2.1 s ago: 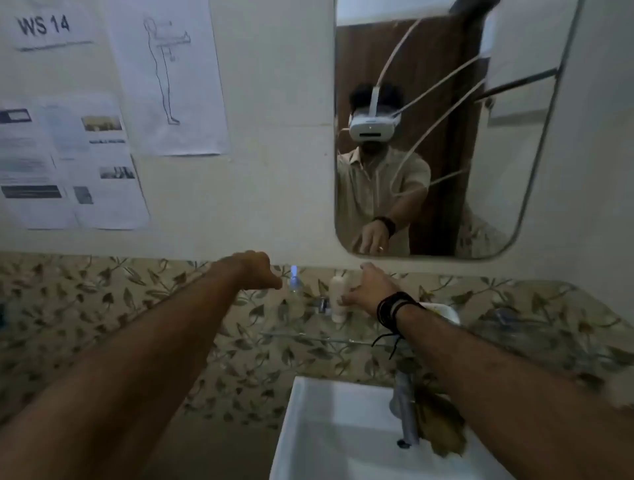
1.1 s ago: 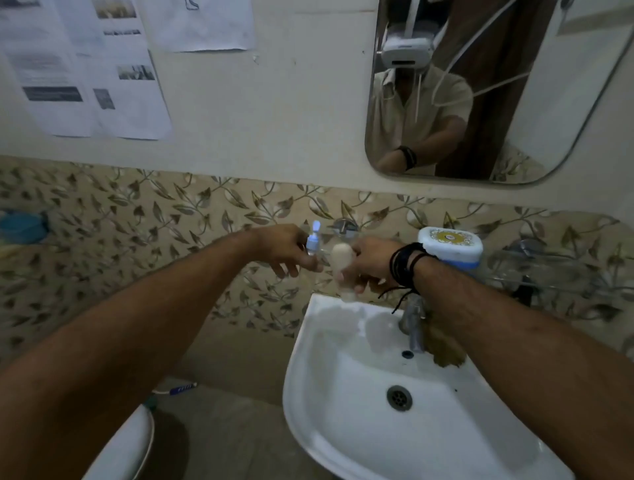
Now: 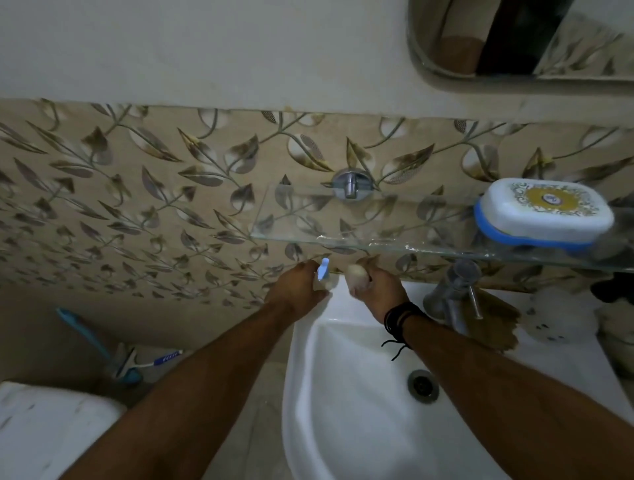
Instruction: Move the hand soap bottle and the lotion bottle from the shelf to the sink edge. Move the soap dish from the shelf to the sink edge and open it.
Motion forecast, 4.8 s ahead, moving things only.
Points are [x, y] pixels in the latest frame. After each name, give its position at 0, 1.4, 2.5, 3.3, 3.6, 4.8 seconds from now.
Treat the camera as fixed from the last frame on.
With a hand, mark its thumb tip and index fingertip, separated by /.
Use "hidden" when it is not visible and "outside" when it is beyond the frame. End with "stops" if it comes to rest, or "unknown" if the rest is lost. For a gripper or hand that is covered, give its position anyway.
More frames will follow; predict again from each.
white soap dish lid: [547, 208] [547, 208] [523, 204] [408, 324] [396, 317] hidden
blue soap dish base: [535, 238] [535, 238] [493, 239] [411, 335] [400, 326] [391, 322]
left hand: [327, 293]/[318, 268] [396, 303]/[376, 305] [563, 257]/[515, 201] [447, 373]/[406, 349] [426, 345]/[398, 336] unknown
right hand: [351, 291]/[353, 277] [400, 332]/[411, 300] [582, 242]/[581, 223] [453, 362]/[422, 329] [424, 342]/[414, 323] [422, 310]/[414, 314]

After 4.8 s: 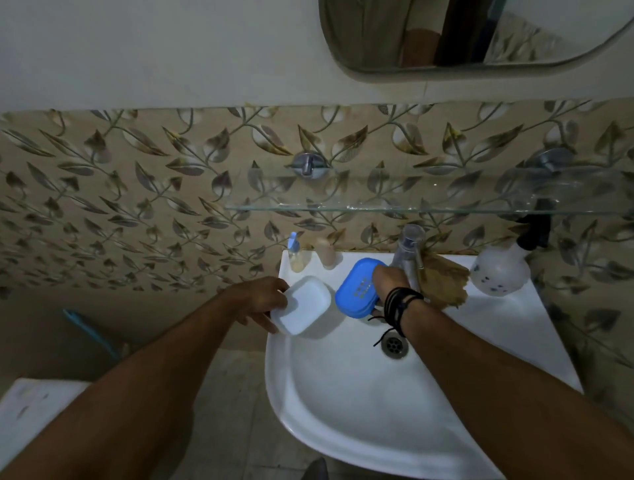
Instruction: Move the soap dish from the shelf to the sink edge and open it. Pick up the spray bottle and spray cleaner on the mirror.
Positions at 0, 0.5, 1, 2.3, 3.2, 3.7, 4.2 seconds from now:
white soap dish lid: hidden [313, 299] [308, 299] [299, 291] [295, 288] stops
blue soap dish base: [361, 288] [360, 271] stops
white spray bottle with black trigger: [503, 265] [503, 265] [503, 265] [503, 265] [506, 255] [496, 267] [501, 292]
right hand: [380, 271]/[377, 277] [369, 265]/[373, 264] [367, 262]/[379, 266] [357, 266]/[381, 258] [493, 279]/[506, 267] [502, 240]/[522, 223] [512, 251]/[515, 239]

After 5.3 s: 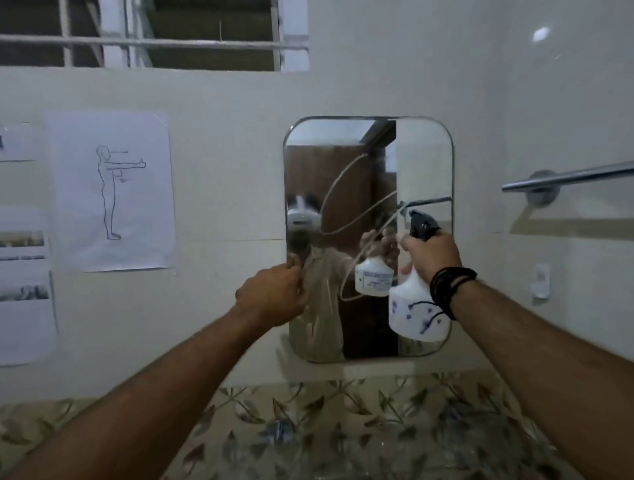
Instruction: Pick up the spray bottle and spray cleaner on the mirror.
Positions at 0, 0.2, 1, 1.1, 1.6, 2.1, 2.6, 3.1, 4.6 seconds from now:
white spray bottle with black trigger: [419, 295] [386, 333] outside outside outside outside outside outside outside
left hand: [310, 284]/[300, 288] [307, 303]/[297, 307] [335, 445]/[325, 440] [355, 449]/[345, 447] outside outside outside outside outside
right hand: [397, 237]/[401, 242] [350, 280]/[352, 282] [391, 468]/[397, 461] [427, 466]/[436, 470] outside/[472, 477] outside outside/[460, 476] outside outside

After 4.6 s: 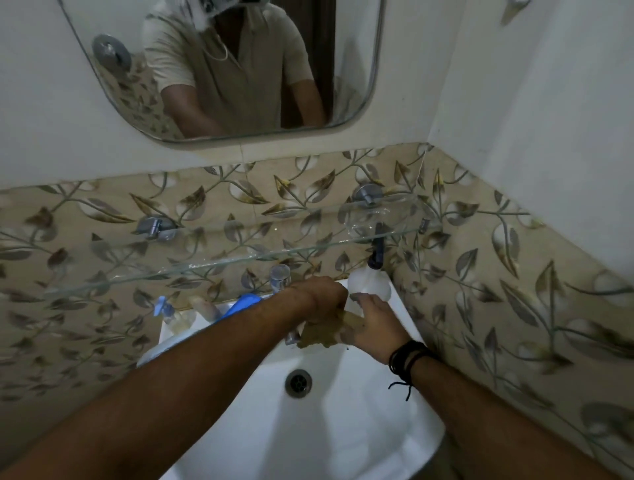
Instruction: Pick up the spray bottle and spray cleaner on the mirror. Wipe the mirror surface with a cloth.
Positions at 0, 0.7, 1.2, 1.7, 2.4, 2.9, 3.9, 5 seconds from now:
mustard yellow cloth: [327, 330] [286, 256] outside outside outside [123, 22] [285, 47] outside
left hand: [337, 314]/[337, 308] [266, 196]/[262, 183] outside outside outside [85, 30]/outside [86, 56]/outside outside
right hand: [338, 335]/[349, 299] [268, 210]/[268, 220] outside outside outside [125, 88]/[105, 19] [270, 97]/[284, 38] outside

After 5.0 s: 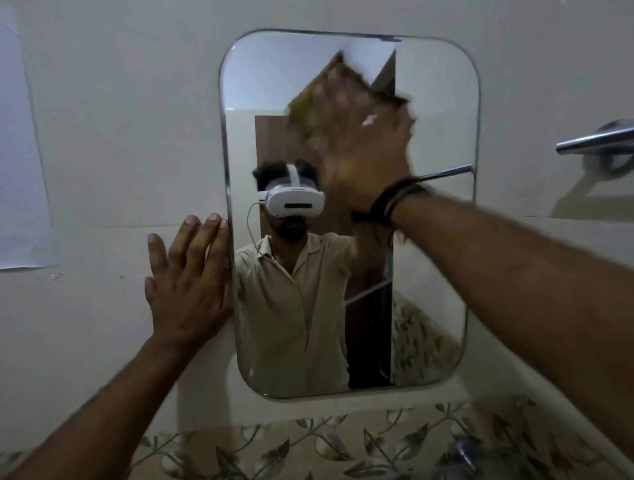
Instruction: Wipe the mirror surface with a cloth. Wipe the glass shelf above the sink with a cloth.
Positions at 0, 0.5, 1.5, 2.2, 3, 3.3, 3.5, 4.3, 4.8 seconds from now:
mustard yellow cloth: [342, 101] [319, 302] [429, 225] outside outside outside outside [495, 474] outside
left hand: [225, 263]/[214, 221] [227, 263]/[218, 220] [226, 267]/[217, 225] [196, 388]/[211, 353] [255, 430]/[243, 429] [324, 423]/[307, 425] [355, 420]/[339, 423] [337, 421]/[323, 426] [243, 441]/[237, 440]
right hand: [318, 138]/[329, 89] [304, 341]/[304, 296] [402, 253]/[426, 214] outside outside outside outside outside outside

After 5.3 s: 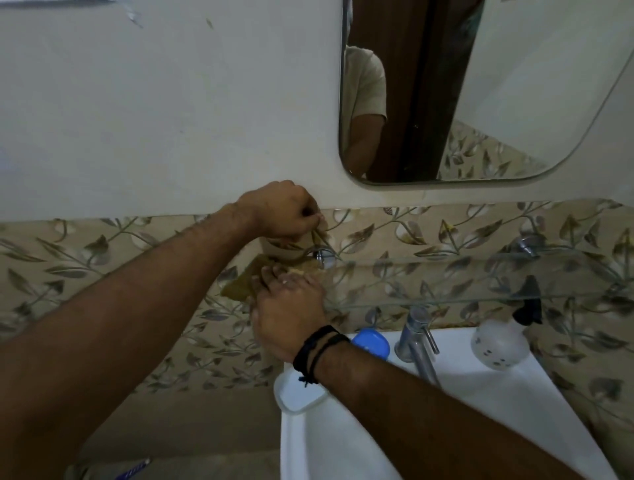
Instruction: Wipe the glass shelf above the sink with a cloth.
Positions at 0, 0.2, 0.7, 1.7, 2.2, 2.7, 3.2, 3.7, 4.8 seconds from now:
mustard yellow cloth: [263, 277] [255, 286] [280, 342] [484, 289] [560, 282] [525, 287] [528, 336] [474, 382] [458, 347]
left hand: [321, 214]/[317, 216] [322, 213]/[317, 214] [323, 212]/[317, 215] [410, 235]/[393, 243] [410, 233]/[389, 246] [413, 235]/[393, 248] [498, 317]/[483, 327] [458, 372]/[442, 370] [460, 383]/[447, 383]
right hand: [255, 298]/[262, 283] [253, 307]/[254, 296] [300, 319]/[269, 314] [510, 284]/[481, 268] [587, 288]/[558, 265] [555, 290]/[524, 270] [569, 316]/[515, 311] [462, 368]/[459, 369] [459, 364]/[454, 368]

